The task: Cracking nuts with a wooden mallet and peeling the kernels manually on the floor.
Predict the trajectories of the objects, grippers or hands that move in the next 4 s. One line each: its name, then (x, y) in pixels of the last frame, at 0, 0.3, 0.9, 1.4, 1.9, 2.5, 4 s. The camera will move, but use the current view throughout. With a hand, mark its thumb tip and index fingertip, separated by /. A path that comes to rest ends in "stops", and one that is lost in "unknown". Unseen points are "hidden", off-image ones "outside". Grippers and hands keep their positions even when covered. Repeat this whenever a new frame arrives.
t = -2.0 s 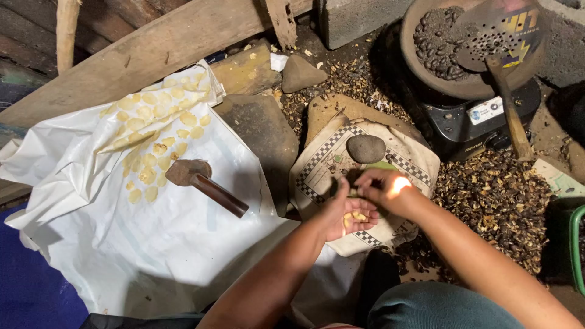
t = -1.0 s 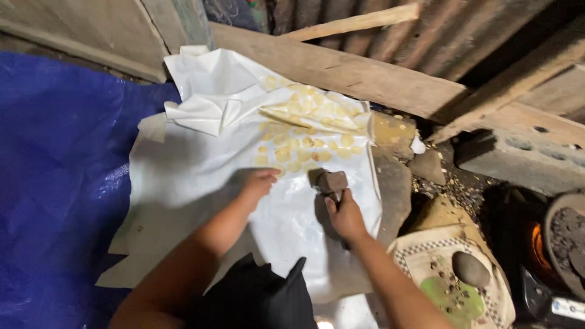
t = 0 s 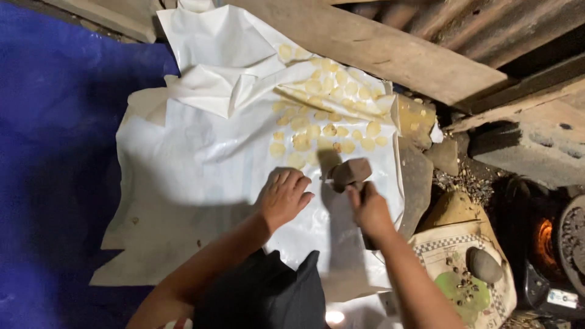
wooden-handled mallet: (356, 187) (351, 190) (385, 174) (344, 173) (366, 170) (329, 176) (307, 156)
left hand: (312, 193)/(308, 182) (300, 186)/(299, 182) (323, 171)/(315, 170) (299, 188)/(300, 185) (296, 172)/(301, 164) (280, 188)/(280, 178) (277, 162)/(275, 151)
right hand: (346, 189)/(359, 197) (344, 195)/(356, 197) (372, 177)/(377, 189) (337, 178)/(349, 187) (355, 177)/(363, 188) (322, 182)/(338, 188) (301, 162)/(316, 165)

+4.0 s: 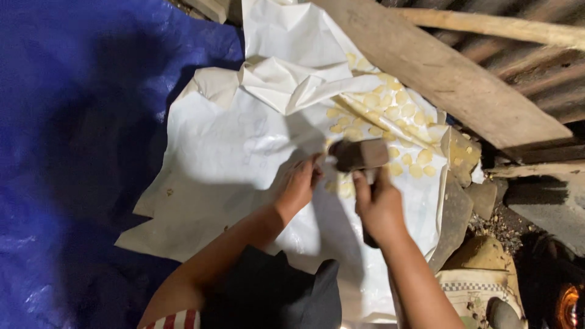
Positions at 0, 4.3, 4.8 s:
wooden-handled mallet: (365, 171) (450, 260) (450, 260)
white plastic sheet: (297, 155) (472, 209) (472, 209)
right hand: (353, 175)/(365, 181) outside outside

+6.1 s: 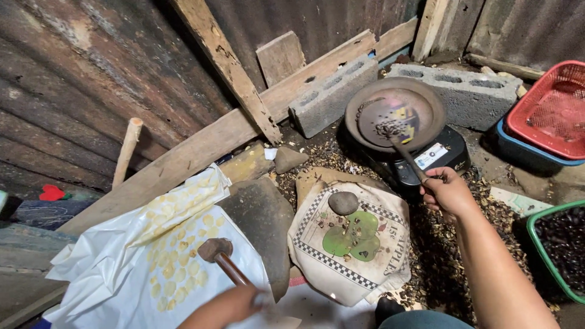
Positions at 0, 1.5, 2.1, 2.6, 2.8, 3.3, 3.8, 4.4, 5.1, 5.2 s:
round grey stone: (344, 203) (344, 203) (344, 203) (344, 203) (344, 203) (344, 203) (344, 203) (352, 213) (365, 243) (371, 237)
perforated ladle with wooden handle: (396, 141) (413, 152) (424, 153) hidden hidden hidden (413, 136) stops
left hand: (261, 307)/(267, 296) (345, 257)/(352, 251) (349, 259)/(351, 247) (340, 254)/(339, 242) (334, 251)/(334, 240) (340, 251)/(340, 237) (358, 258)/(343, 230) (347, 250)/(345, 244) (345, 245)/(346, 237) (346, 244)/(346, 237)
right hand: (427, 180)/(428, 175) (446, 185)/(445, 182) (429, 185)/(428, 172) (299, 203)/(305, 206) (294, 202)/(305, 206) (304, 173)/(308, 177) (355, 238)/(355, 231) (351, 225)/(345, 205) (357, 252)/(364, 234) (364, 242)/(372, 228)

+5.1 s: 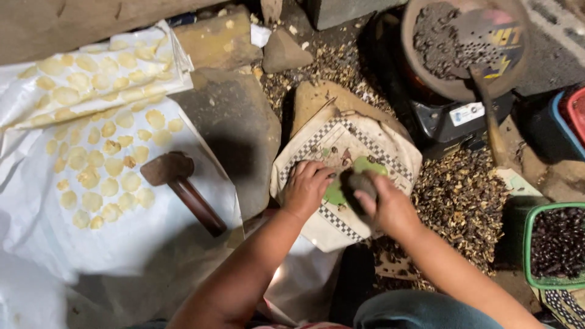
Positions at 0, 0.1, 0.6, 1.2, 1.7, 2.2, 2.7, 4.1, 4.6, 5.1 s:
round grey stone: (362, 187) (366, 179) (354, 176) (340, 177) (347, 172) (353, 167) (346, 165) (335, 167) (316, 166) (323, 160)
left hand: (330, 179)/(333, 171) (331, 179)/(332, 171) (325, 177)/(330, 166) (324, 178)/(326, 164) (322, 180)/(322, 171) (318, 179)/(320, 170) (325, 175)/(326, 167) (315, 172)/(313, 150) (306, 177)/(295, 150) (315, 180)/(305, 151)
right hand: (349, 195)/(361, 175) (357, 184)/(368, 170) (347, 187)/(354, 167) (339, 184)/(346, 164) (346, 185)/(353, 167) (351, 172)/(360, 149) (345, 176)/(351, 153) (336, 177)/(344, 158) (317, 178)/(316, 158) (327, 172)/(328, 152)

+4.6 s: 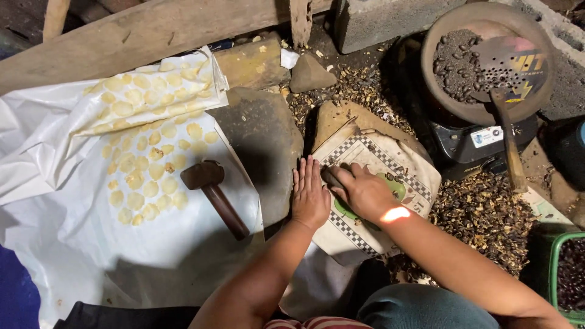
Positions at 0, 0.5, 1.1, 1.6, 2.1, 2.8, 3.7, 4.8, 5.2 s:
round grey stone: (335, 178) (342, 173) (374, 172) stops
handful of pale peeled kernels: hidden hidden (359, 193) (359, 193) (359, 193) (359, 193) (321, 199) (161, 161) hidden
left hand: (325, 188)/(316, 163) (334, 192)/(326, 164) (331, 192)/(326, 168) (332, 188)/(331, 168) (338, 179)/(345, 175) (342, 191)/(342, 185) (319, 178)/(324, 184) (192, 117)/(212, 102) (170, 170)/(171, 162)
right hand: (335, 190)/(336, 171) (345, 185)/(347, 166) (369, 103)/(375, 106) (372, 100)/(378, 94) (378, 213)/(375, 209) (375, 215)/(377, 204) (381, 199)/(383, 195) (333, 197)/(334, 166) (216, 192)/(232, 184)

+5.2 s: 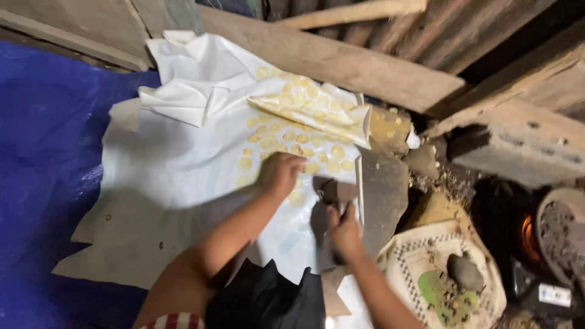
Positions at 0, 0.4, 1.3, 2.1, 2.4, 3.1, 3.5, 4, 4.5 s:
wooden-handled mallet: (341, 205) (379, 210) (356, 195) (356, 183) (350, 187) (335, 182) (340, 226) (390, 225) (362, 212)
left hand: (296, 166)/(303, 161) (335, 190)/(339, 188) (291, 164)/(291, 158) (292, 174)/(292, 167) (306, 181)/(303, 178) (292, 200)/(292, 193) (299, 196)/(301, 193) (344, 193)/(340, 187) (292, 165)/(293, 156)
right hand: (330, 208)/(341, 209) (369, 219)/(379, 220) (349, 200)/(362, 204) (348, 191)/(361, 199) (340, 194)/(354, 201) (328, 191)/(343, 199) (334, 230)/(347, 236) (380, 230)/(401, 236) (353, 215)/(368, 222)

